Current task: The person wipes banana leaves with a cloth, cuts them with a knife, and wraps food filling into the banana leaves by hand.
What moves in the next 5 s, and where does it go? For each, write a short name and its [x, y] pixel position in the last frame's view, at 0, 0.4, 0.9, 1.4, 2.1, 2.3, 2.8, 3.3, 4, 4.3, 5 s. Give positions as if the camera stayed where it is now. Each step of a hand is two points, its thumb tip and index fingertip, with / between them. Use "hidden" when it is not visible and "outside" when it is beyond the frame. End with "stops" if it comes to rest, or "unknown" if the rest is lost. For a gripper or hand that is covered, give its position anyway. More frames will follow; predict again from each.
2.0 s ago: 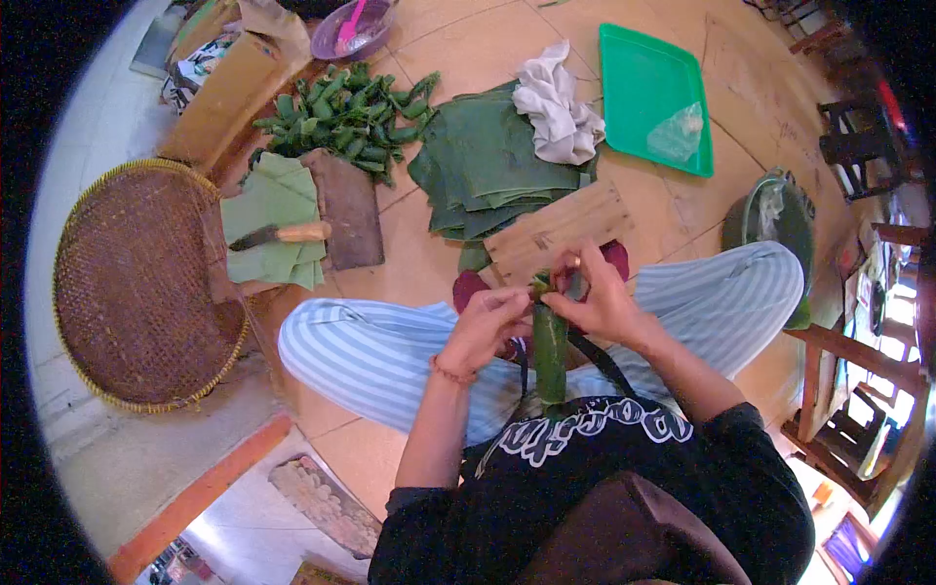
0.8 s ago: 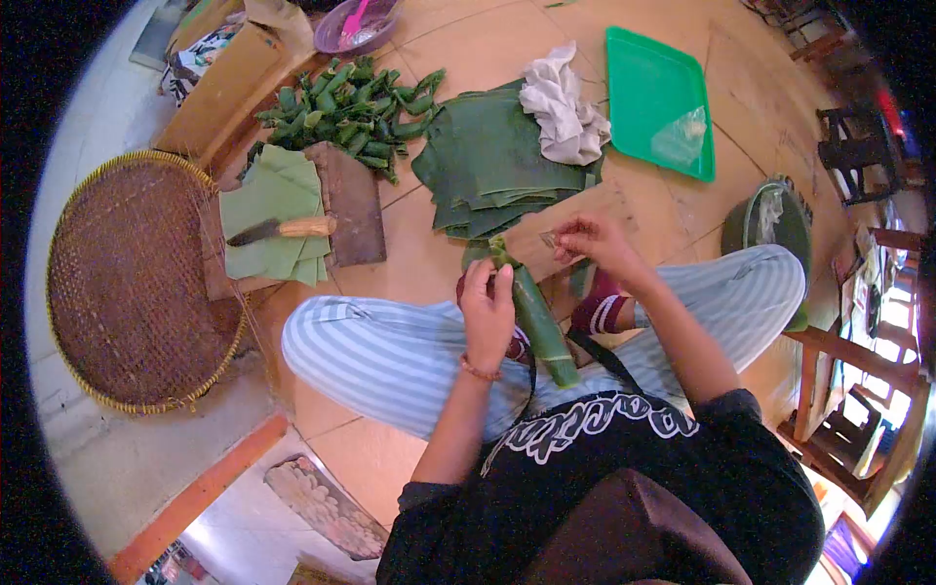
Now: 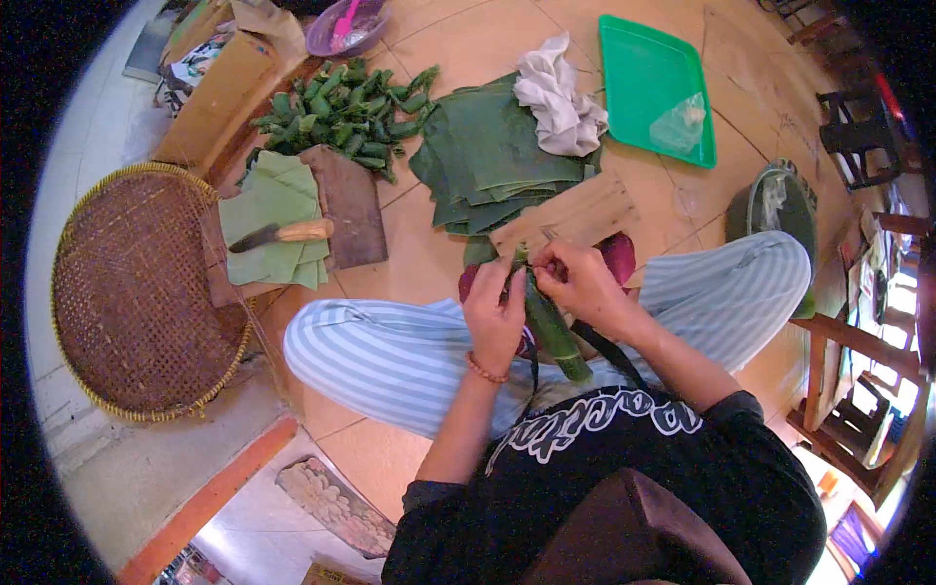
rolled banana leaf parcel: [550, 322] [562, 325] [575, 336] [572, 338] [529, 237] [556, 201] [535, 237] [560, 288] [573, 395] [575, 394] [581, 391]
left hand: [519, 276]/[511, 264] [525, 286]/[520, 279] [542, 290]/[538, 282] [530, 276]/[531, 281] [494, 251]/[486, 230] [534, 268]/[519, 238] [532, 255]/[519, 232] [555, 285]/[550, 266] [563, 392]/[560, 363] [557, 378]/[565, 367] [554, 367]/[553, 332]
right hand: [540, 272]/[543, 263] [547, 271]/[548, 262] [556, 284]/[554, 274] [560, 288]/[556, 282] [571, 267]/[562, 246] [561, 236]/[547, 220] [554, 247]/[547, 232] [571, 281]/[575, 273] [591, 370]/[581, 365] [581, 358]/[576, 358] [588, 376]/[582, 360]

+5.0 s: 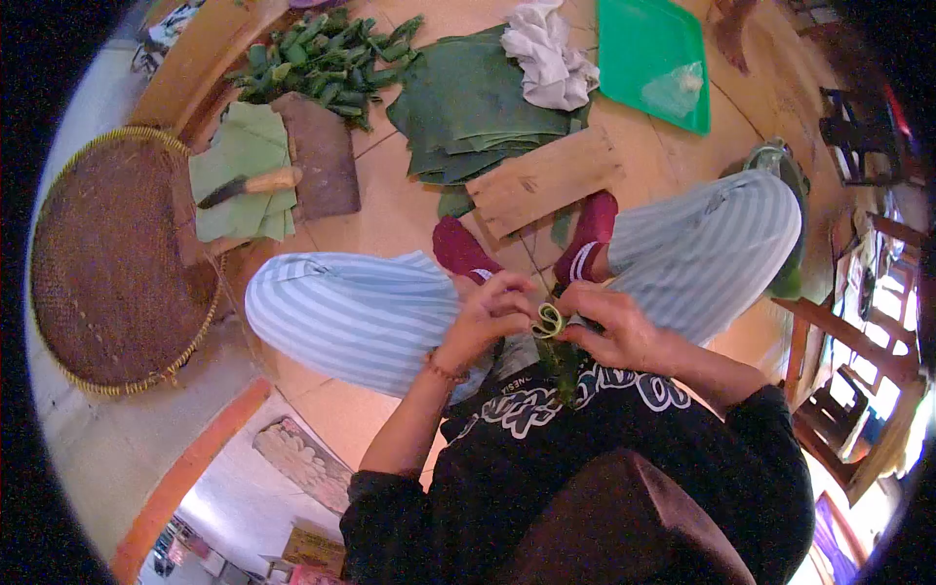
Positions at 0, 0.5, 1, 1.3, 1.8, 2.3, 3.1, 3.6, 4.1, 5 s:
rolled banana leaf parcel: [557, 351] [558, 344] [495, 262] [455, 225] [442, 230] [441, 230] [445, 241] [465, 247] [462, 241] [518, 328]
left hand: [529, 323]/[529, 286] [545, 326]/[549, 322] [488, 255]/[481, 253] [448, 222]/[443, 227] [433, 221]/[432, 221] [430, 220]/[429, 219] [430, 229]/[420, 225] [442, 239]/[433, 218] [451, 239]/[444, 223] [504, 316]/[500, 306]
right hand: [565, 335]/[559, 317] [561, 333]/[558, 309] [500, 229]/[494, 205] [531, 176]/[541, 178] [525, 182]/[541, 179] [470, 205]/[472, 199] [456, 222]/[467, 215] [467, 223]/[467, 210] [466, 219]/[470, 209] [523, 310]/[521, 294]

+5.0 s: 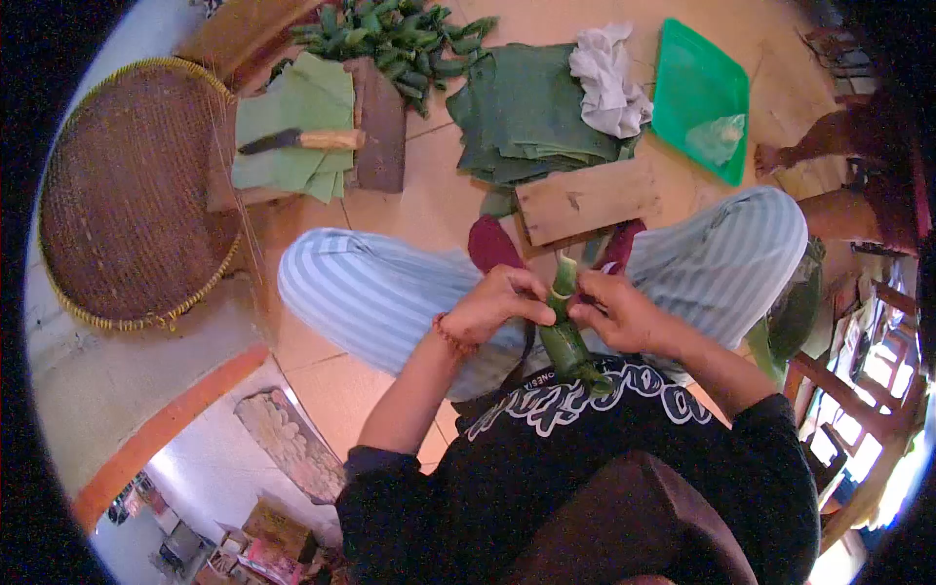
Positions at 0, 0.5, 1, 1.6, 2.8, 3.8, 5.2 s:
rolled banana leaf parcel: [565, 331] [572, 353] [569, 359] [568, 358] [523, 261] hidden hidden
white cloth: [611, 83] [611, 83] [611, 83] [611, 83] [611, 83] [609, 71] [529, 123]
left hand: [552, 317]/[548, 308] [558, 342]/[561, 328] [555, 336]/[558, 339] [555, 335]/[558, 338] [526, 258]/[513, 237] [505, 128]/[501, 106] [562, 175]/[543, 160]
right hand: [575, 313]/[574, 299] [587, 341]/[579, 318] [577, 345]/[572, 329] [579, 349]/[572, 337] [586, 250]/[591, 245] [598, 74]/[617, 61] [552, 125]/[528, 116]

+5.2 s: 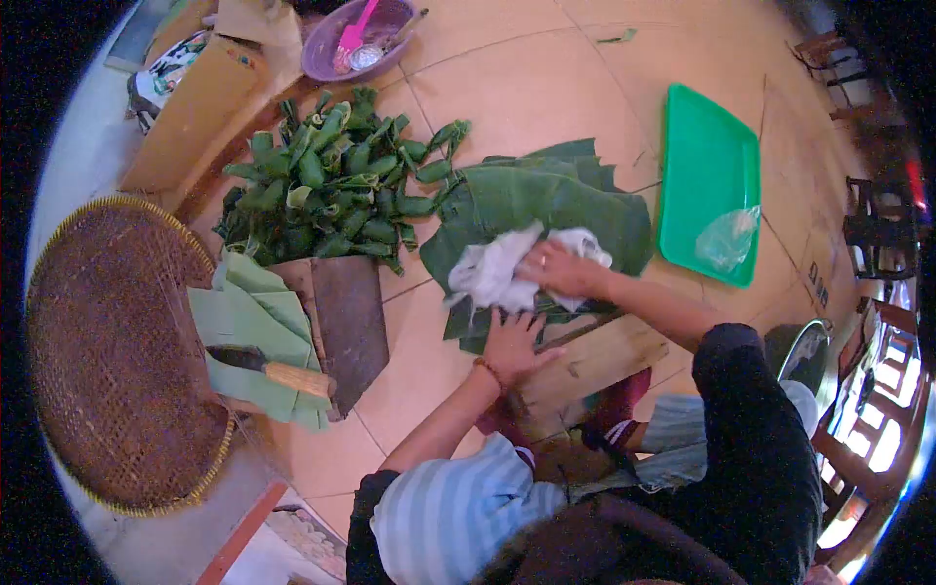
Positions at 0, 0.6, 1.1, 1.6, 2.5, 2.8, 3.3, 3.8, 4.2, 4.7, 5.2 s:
white cloth: [519, 269] [511, 242] [541, 211] [540, 215] [575, 188] [567, 254] [576, 189] [538, 278] [557, 257] [531, 229] [593, 156]
left hand: [560, 350]/[538, 320] [562, 351]/[540, 310] [562, 347]/[540, 309] [561, 346]/[540, 306] [564, 347]/[542, 306] [564, 347]/[544, 307] [520, 249]/[506, 235] [516, 200]/[493, 177] [545, 294]/[543, 255] [545, 317]/[546, 287] [548, 298]/[547, 268]
right hand: [545, 277]/[517, 270] [546, 253]/[520, 239] [563, 237]/[543, 218] [562, 243]/[549, 226] [590, 206]/[573, 178] [595, 272]/[571, 260] [583, 217]/[559, 193] [553, 313]/[517, 308] [594, 274]/[565, 252] [538, 255]/[508, 232] [614, 153]/[611, 141]

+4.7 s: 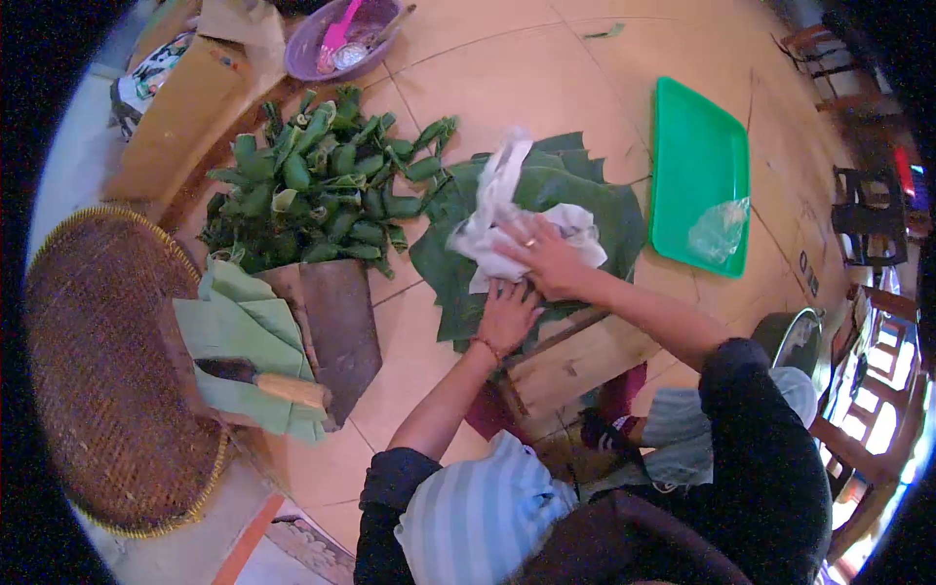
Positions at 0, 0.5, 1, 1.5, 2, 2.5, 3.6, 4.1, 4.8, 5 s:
white cloth: [524, 227] [585, 150] [675, 214] [707, 210] [509, 222] [512, 242] [504, 204] [487, 195] [595, 141] [595, 141]
square banana leaf sheet: [534, 205] [534, 205] [537, 248] [544, 235] [548, 218] [526, 209] [525, 246] [510, 262] [480, 276] [553, 341]
left hand: [540, 315]/[539, 285] [542, 296]/[540, 266] [538, 294]/[536, 284] [483, 254]/[485, 255] [492, 268]/[493, 259] [468, 265]/[486, 255] [505, 279]/[509, 272] [489, 257]/[499, 260] [461, 289]/[458, 270] [485, 319]/[465, 286]
right hand: [531, 253]/[500, 230] [606, 148]/[602, 135] [711, 215]/[699, 205] [735, 210]/[727, 193] [530, 270]/[504, 238] [508, 279]/[490, 244] [510, 233]/[478, 204] [484, 234]/[459, 202] [623, 216]/[634, 198] [621, 319]/[580, 298]

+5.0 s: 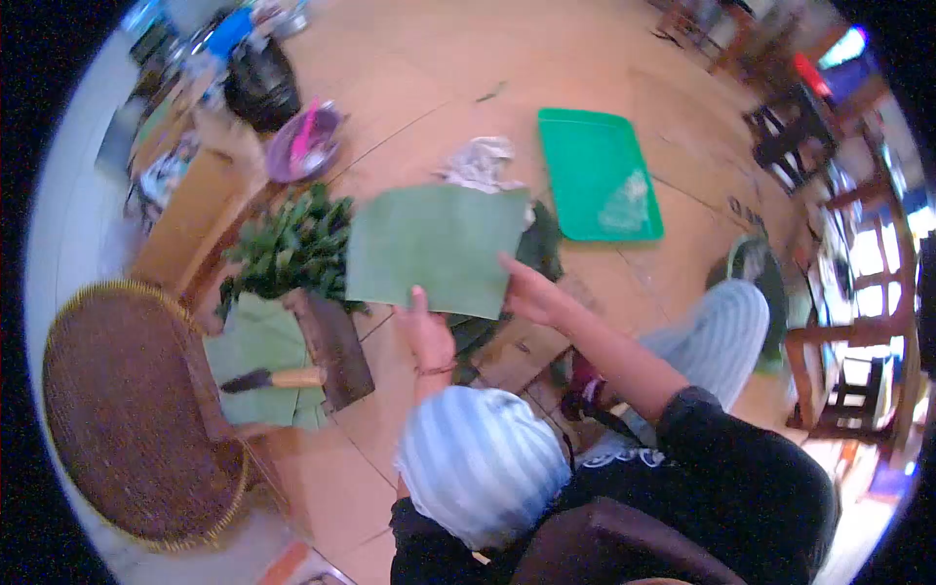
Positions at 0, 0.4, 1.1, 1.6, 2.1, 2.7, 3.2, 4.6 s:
square banana leaf sheet: [436, 249] [441, 166] [491, 219] [459, 231] [462, 233] [541, 202] [549, 247] [477, 285]
clear plastic wrapper: [624, 203] [624, 203] [624, 201] [627, 178] [623, 192] [549, 188] [533, 206] hidden
pale lump of food filling: [636, 186] [636, 186] hidden hidden hidden [560, 181] [524, 233] [438, 306]
left hand: [422, 288]/[408, 274] [224, 303]/[300, 220] [462, 251]/[428, 252] [422, 249]/[418, 259] [428, 249]/[434, 245] [522, 205]/[541, 205] [510, 237]/[529, 218] [428, 308]/[434, 295]
right hand: [500, 250]/[480, 256] [529, 174]/[516, 139] [623, 186]/[629, 184] [633, 187]/[629, 178] [622, 190]/[627, 179] [565, 196]/[563, 171] [555, 214]/[550, 200] [594, 229]/[592, 225]

